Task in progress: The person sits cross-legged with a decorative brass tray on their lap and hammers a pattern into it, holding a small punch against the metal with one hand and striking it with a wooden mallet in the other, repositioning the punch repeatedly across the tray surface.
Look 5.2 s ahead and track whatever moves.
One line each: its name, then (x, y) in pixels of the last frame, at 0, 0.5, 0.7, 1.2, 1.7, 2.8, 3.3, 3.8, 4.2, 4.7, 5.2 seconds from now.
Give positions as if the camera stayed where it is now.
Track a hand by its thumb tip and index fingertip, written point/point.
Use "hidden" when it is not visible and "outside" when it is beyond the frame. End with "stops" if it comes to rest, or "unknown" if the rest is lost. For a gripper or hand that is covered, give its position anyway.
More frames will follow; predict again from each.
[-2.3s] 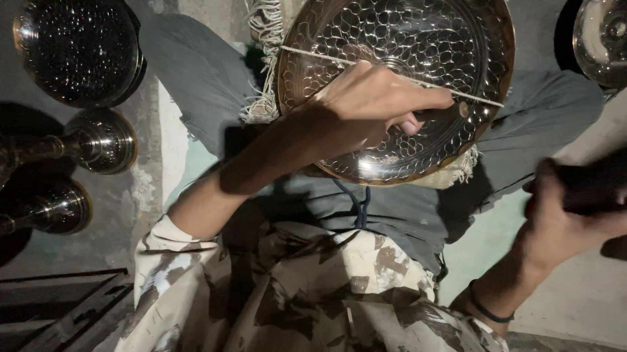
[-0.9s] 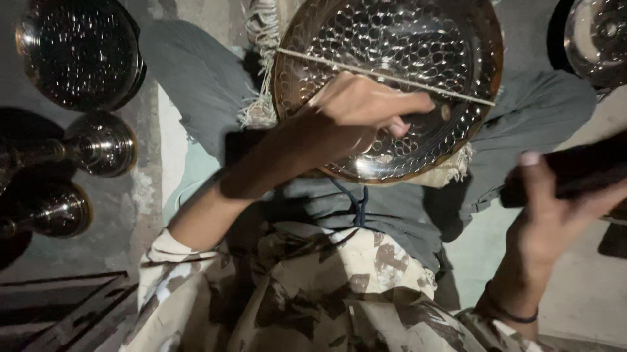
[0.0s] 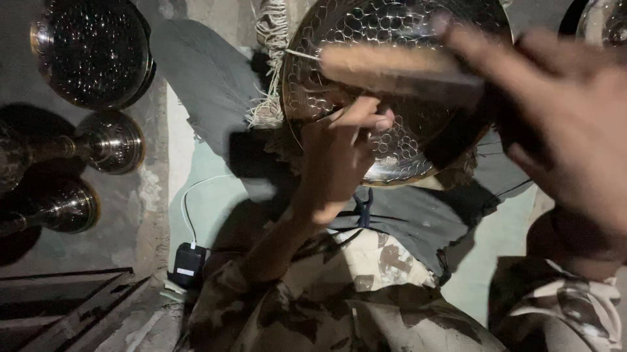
small metal punch: (378, 108) (356, 120) (356, 114) (411, 95) (394, 98) (431, 145) (393, 100) (382, 104) (357, 126) (411, 93) (415, 97)
flat wooden mallet: (431, 78) (398, 47) (438, 85) (560, 122) (547, 102) (565, 198) (586, 126) (462, 33) (422, 104) (578, 127) (479, 83)
left hand: (379, 121)/(382, 116) (360, 124)/(358, 109) (369, 121)/(365, 105) (409, 104)/(422, 89) (379, 113)/(391, 75) (415, 144)/(444, 134) (383, 119)/(398, 99) (372, 123)/(384, 86) (368, 126)/(371, 123) (395, 105)/(407, 101) (389, 105)/(410, 92)
right hand: (493, 133)/(459, 41) (501, 130)/(439, 48) (515, 133)/(482, 64) (510, 146)/(566, 135) (524, 127)/(546, 88) (480, 209)/(509, 168) (501, 158)/(567, 124) (512, 91)/(475, 13) (498, 155)/(473, 70) (519, 153)/(559, 140) (522, 132)/(558, 89)

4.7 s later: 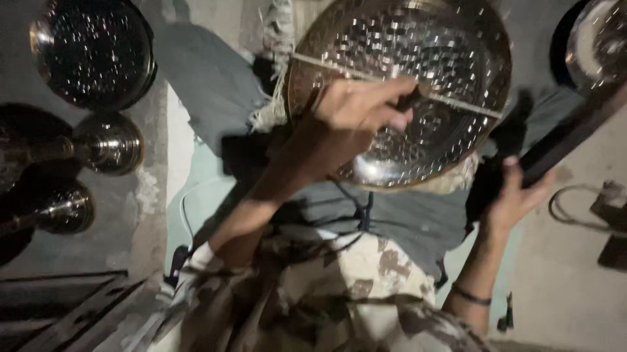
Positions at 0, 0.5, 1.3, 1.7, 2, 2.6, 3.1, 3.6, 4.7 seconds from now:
small metal punch: (411, 99) (415, 103) (390, 99) (408, 101) (407, 103) (431, 149) (389, 115) (384, 104) (354, 115)
flat wooden mallet: (570, 135) (476, 90) (550, 65) (568, 111) (581, 152) (501, 187) (566, 176) (563, 85) (495, 44)
left hand: (396, 111)/(408, 106) (389, 111)/(410, 98) (373, 118)/(384, 91) (379, 107)/(401, 95) (388, 115)/(403, 94) (422, 147)/(445, 131) (374, 117)/(396, 100) (374, 120)/(377, 96) (369, 124)/(358, 112)
right hand: (514, 160)/(552, 147) (518, 139)/(553, 97) (526, 132)/(501, 60) (536, 160)/(575, 99) (529, 165)/(561, 137) (470, 216)/(558, 210) (512, 192)/(613, 183) (493, 153)/(541, 86) (476, 72)/(451, 40)

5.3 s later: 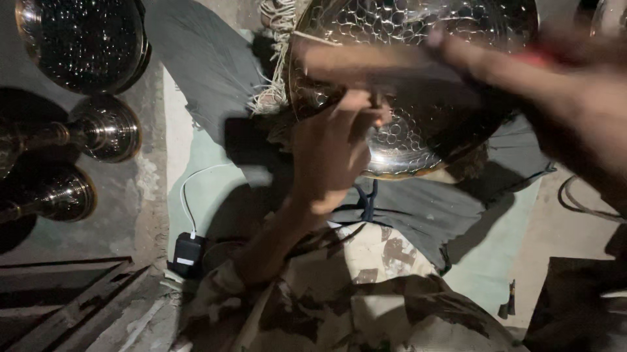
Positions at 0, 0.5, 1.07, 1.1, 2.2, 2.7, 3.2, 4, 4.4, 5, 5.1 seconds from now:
small metal punch: (374, 102) (417, 106) (438, 151) (433, 151) (375, 107) (355, 118) (351, 109) (382, 110) (414, 108) (438, 147) (448, 142)
flat wooden mallet: (421, 70) (489, 114) (520, 181) (479, 166) (415, 68) (392, 63) (390, 30) (421, 82) (482, 106) (484, 155) (506, 157)
left hand: (378, 116)/(380, 103) (416, 112)/(431, 91) (422, 145)/(453, 137) (428, 145)/(463, 140) (371, 114)/(379, 91) (373, 123)/(368, 113) (374, 116)/(364, 110) (376, 120)/(382, 102) (405, 114)/(422, 99) (420, 155)/(455, 134) (428, 142)/(448, 137)
right hand: (499, 111)/(450, 52) (522, 174)/(535, 94) (472, 207)/(551, 186) (468, 208)/(541, 183) (509, 112)/(477, 33) (495, 99)/(418, 27) (495, 102)/(447, 1) (505, 107)/(465, 7) (522, 176)/(517, 91) (475, 203)/(517, 157) (473, 204)/(527, 165)

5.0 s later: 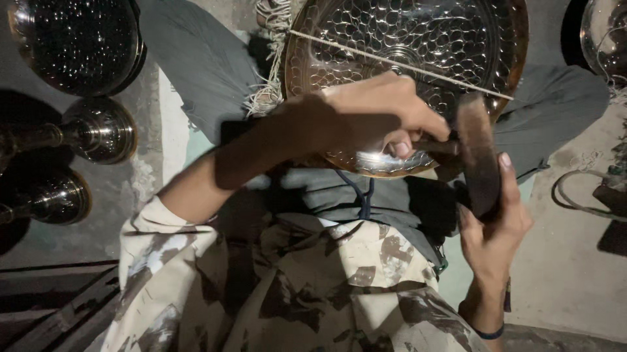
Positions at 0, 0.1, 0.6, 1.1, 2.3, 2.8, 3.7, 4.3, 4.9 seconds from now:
small metal punch: (433, 147) (443, 141) (446, 150) (436, 123) (368, 105) (408, 104) (445, 135) (438, 117) (381, 102)
flat wooden mallet: (478, 154) (500, 156) (516, 161) (585, 133) (428, 35) (469, 92) (561, 136) (580, 107) (542, 60)
left hand: (416, 154)/(450, 133) (423, 141)/(443, 137) (419, 137)/(473, 130) (408, 131)/(449, 109) (371, 124)/(355, 99) (388, 115)/(407, 105) (419, 141)/(447, 121) (425, 136)/(446, 110) (383, 116)/(383, 102)
right hand: (470, 202)/(511, 156) (469, 203)/(521, 163) (479, 195)/(538, 169) (500, 182)/(582, 136) (484, 104)/(448, 32) (530, 158)/(506, 78) (491, 191)/(577, 156) (502, 189)/(528, 119) (491, 113)/(552, 42)

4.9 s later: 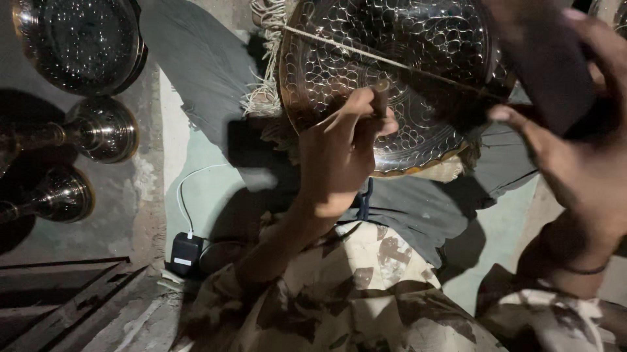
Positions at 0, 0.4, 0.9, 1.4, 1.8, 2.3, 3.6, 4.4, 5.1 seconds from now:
small metal punch: (380, 101) (379, 106) (422, 107) (449, 123) (451, 154) (448, 161) (443, 108) (383, 101) (390, 103)
flat wooden mallet: (544, 59) (438, 82) (584, 58) (586, 150) (573, 160) (569, 198) (601, 111) (403, 52) (444, 39)
left hand: (382, 115)/(382, 101) (382, 117)/(380, 93) (398, 114)/(423, 96) (439, 144)/(476, 114) (432, 163)/(479, 141) (431, 157)/(464, 144) (420, 116)/(450, 99) (380, 112)/(384, 93) (397, 115)/(395, 96)
right hand: (491, 113)/(553, 40) (504, 99)/(485, 23) (511, 128)/(516, 54) (514, 168)/(594, 154) (503, 183)/(587, 189) (503, 202)/(596, 218) (522, 149)/outside (488, 86)/(440, 28) (491, 99)/(471, 6)

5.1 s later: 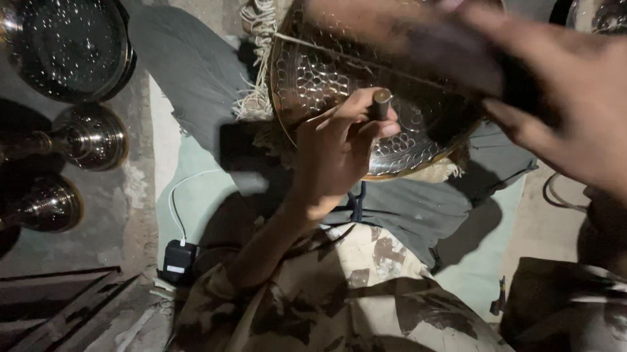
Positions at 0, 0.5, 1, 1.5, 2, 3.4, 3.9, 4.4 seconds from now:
small metal punch: (380, 107) (375, 103) (421, 113) (452, 141) (448, 149) (454, 157) (447, 130) (417, 96)
flat wooden mallet: (431, 44) (551, 34) (481, 97) (545, 160) (491, 175) (554, 204) (503, 154) (488, 80)
left hand: (388, 119)/(385, 100) (375, 114)/(379, 94) (416, 116)/(427, 107) (436, 131)/(475, 120) (426, 142)/(461, 136) (437, 139)/(494, 155) (417, 115)/(432, 122) (412, 108)/(415, 93)
right hand: (478, 102)/(455, 12) (502, 85)/(505, 6) (516, 151)/(529, 67) (481, 171)/(529, 145) (477, 188)/(521, 171) (503, 190)/(587, 204) (489, 175)/(538, 144) (525, 133)/(545, 60)

